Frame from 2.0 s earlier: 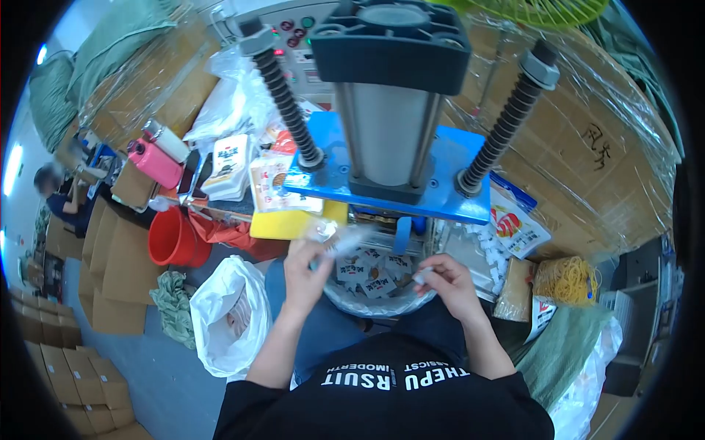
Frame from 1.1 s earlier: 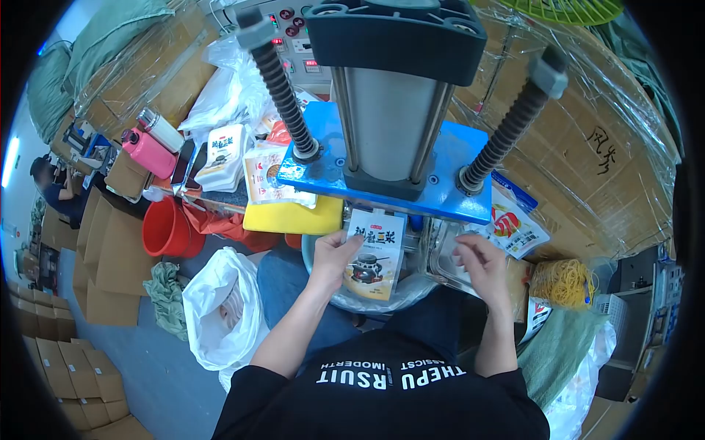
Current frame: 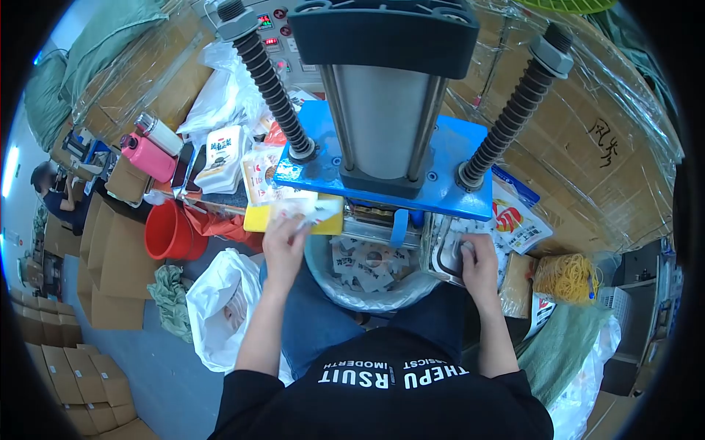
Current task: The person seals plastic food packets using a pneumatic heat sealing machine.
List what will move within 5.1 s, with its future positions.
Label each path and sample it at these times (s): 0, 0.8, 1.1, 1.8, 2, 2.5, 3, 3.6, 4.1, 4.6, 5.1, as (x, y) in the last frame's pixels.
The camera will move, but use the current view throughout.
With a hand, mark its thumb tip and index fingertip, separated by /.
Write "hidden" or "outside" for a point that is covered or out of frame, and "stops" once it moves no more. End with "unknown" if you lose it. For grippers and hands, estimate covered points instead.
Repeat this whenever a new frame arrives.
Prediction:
printed white spout pouch: (305, 211) (390, 294) (379, 278) (377, 238) (377, 238) hidden hidden hidden hidden hidden hidden
printed white spout pouch: (271, 177) (271, 177) (271, 177) (283, 202) (293, 213) (377, 286) (376, 255) (378, 234) hidden hidden hidden
printed white spout pouch: hidden hidden hidden hidden (270, 177) (270, 177) (270, 177) (293, 220) (364, 273) (375, 256) (373, 249)
small white plastic spout: (467, 246) (412, 267) (391, 227) hidden hidden hidden hidden hidden hidden hidden hidden
small white plastic spout: hidden hidden hidden (457, 239) (450, 237) (401, 272) hidden hidden hidden hidden hidden
small white plastic spout: hidden hidden hidden hidden hidden hidden hidden (467, 239) (398, 266) (380, 210) hidden
left hand: (305, 231)/(304, 221) (381, 293)/(378, 291) (373, 265)/(376, 262) (304, 242)/(300, 216) (292, 237)/(294, 222) (364, 290)/(366, 279) (372, 237)/(376, 234) (299, 251)/(299, 230) (355, 280)/(356, 268) (369, 237)/(372, 233) (298, 217)/(287, 192)
right hand: (465, 247)/(464, 241) (411, 273)/(404, 257) (434, 248)/(432, 224) (462, 240)/(459, 231) (454, 241)/(452, 234) (405, 271)/(399, 263) (462, 237)/(464, 224) (467, 243)/(467, 232) (406, 267)/(401, 256) (451, 239)/(456, 222) (443, 238)/(448, 223)

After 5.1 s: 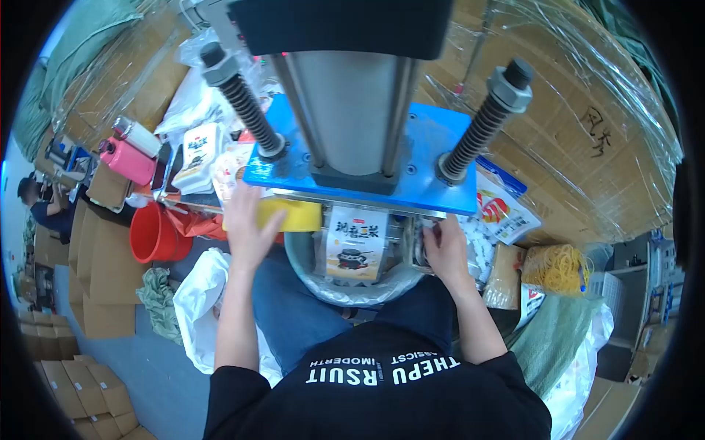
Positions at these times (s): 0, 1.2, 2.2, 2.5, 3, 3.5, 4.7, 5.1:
printed white spout pouch: (233, 174) (362, 292) (355, 236) (355, 236) hidden hidden hidden hidden
printed white spout pouch: hidden (246, 182) (251, 191) (264, 203) (362, 291) (356, 253) hidden hidden
printed white spout pouch: hidden hidden hidden hidden (245, 178) (245, 178) (363, 295) (369, 281)
small white plastic spout: (428, 225) (380, 271) (368, 227) (364, 214) hidden hidden hidden hidden
small white plastic spout: hidden hidden (450, 236) (452, 228) (380, 260) hidden hidden hidden
small white plastic spout: hidden hidden hidden hidden hidden (447, 238) (381, 263) (392, 260)
left hand: (275, 215)/(263, 189) (355, 295)/(357, 287) (285, 234)/(278, 210) (276, 220)/(271, 220) (355, 291)/(352, 288) (352, 233)/(355, 229) (367, 290)/(367, 288) (371, 284)/(365, 285)
right hand: (427, 231)/(432, 215) (385, 275)/(375, 259) (455, 237)/(451, 231) (446, 233)/(445, 224) (382, 269)/(370, 252) (447, 245)/(447, 233) (383, 266)/(377, 252) (395, 262)/(395, 251)

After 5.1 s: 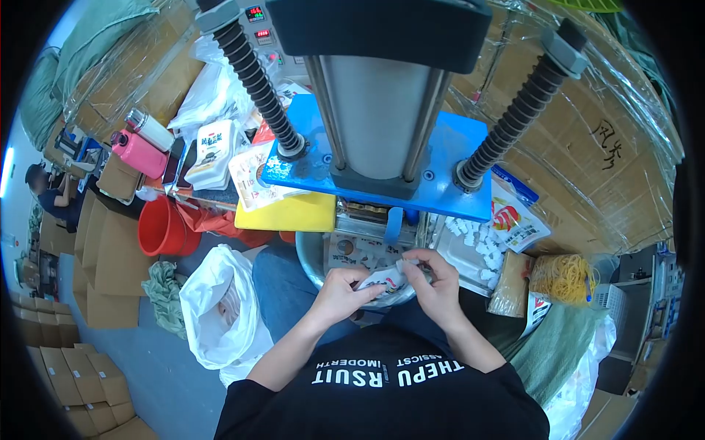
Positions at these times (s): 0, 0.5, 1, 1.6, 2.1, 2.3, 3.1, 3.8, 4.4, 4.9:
printed white spout pouch: (380, 284) (379, 278) (365, 263) (368, 251) hidden hidden hidden hidden hidden hidden
printed white spout pouch: (261, 177) (261, 177) (261, 177) (261, 177) (305, 227) (369, 273) (366, 253) (370, 252) hidden hidden
printed white spout pouch: hidden hidden hidden hidden (259, 179) (259, 179) (259, 179) (322, 241) (369, 261) (372, 233)
small white plastic spout: (404, 264) (403, 261) (374, 210) hidden hidden hidden hidden hidden hidden hidden
small white plastic spout: hidden hidden hidden (462, 239) (444, 260) (416, 259) hidden hidden hidden hidden
small white plastic spout: hidden hidden hidden hidden hidden hidden (450, 243) (418, 262) (375, 209) hidden
left hand: (382, 287)/(376, 287) (381, 287)/(373, 288) (366, 245)/(368, 240) (298, 212)/(291, 189) (310, 240)/(306, 235) (358, 277)/(356, 270) (355, 236)/(354, 235) (326, 255)/(320, 245) (364, 237)/(367, 234) (300, 211)/(290, 190)
right hand: (407, 265)/(408, 255) (408, 262)/(410, 249) (435, 263)/(437, 233) (465, 245)/(465, 234) (447, 262)/(440, 247) (415, 265)/(410, 251) (451, 251)/(450, 238) (423, 263)/(419, 253) (441, 255)/(438, 232) (453, 245)/(451, 234)

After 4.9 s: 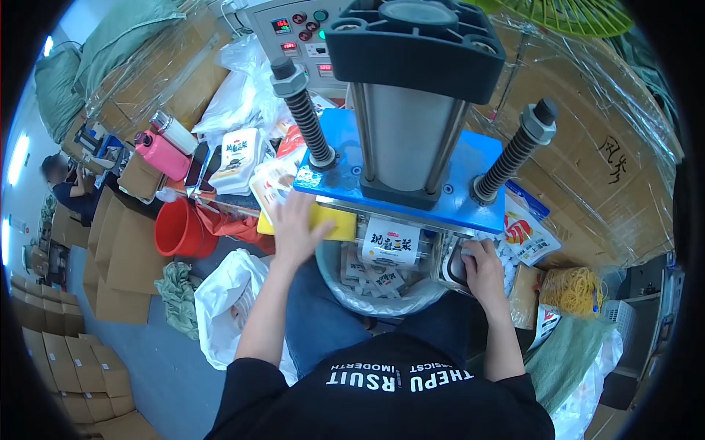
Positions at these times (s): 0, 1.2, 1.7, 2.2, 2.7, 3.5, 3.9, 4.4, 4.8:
printed white spout pouch: (278, 187) (402, 297) (388, 262) (390, 249) hidden hidden hidden hidden hidden
printed white spout pouch: hidden (283, 192) (283, 192) (290, 205) (368, 263) (389, 264) (391, 241) hidden hidden
printed white spout pouch: hidden hidden hidden hidden (285, 194) (285, 194) (294, 210) (370, 258) (391, 298)
small white plastic spout: (467, 251) (419, 277) hidden hidden hidden hidden hidden hidden hidden
small white plastic spout: hidden hidden hidden (481, 245) (435, 266) hidden hidden hidden hidden
small white plastic spout: hidden hidden hidden hidden hidden hidden (474, 245) (433, 261) (413, 261)
left hand: (323, 220)/(314, 199) (394, 295)/(390, 295) (383, 242)/(386, 237) (319, 247)/(315, 225) (360, 275)/(362, 268) (381, 246)/(384, 244) (326, 241)/(317, 217) (362, 272)/(364, 265) (392, 292)/(395, 288)
right hand: (468, 257)/(466, 246) (423, 276)/(416, 268) (474, 261)/(477, 239) (480, 250)/(481, 233) (436, 272)/(433, 249) (466, 257)/(467, 242) (474, 246)/(475, 235) (433, 268)/(429, 244) (418, 273)/(415, 249)

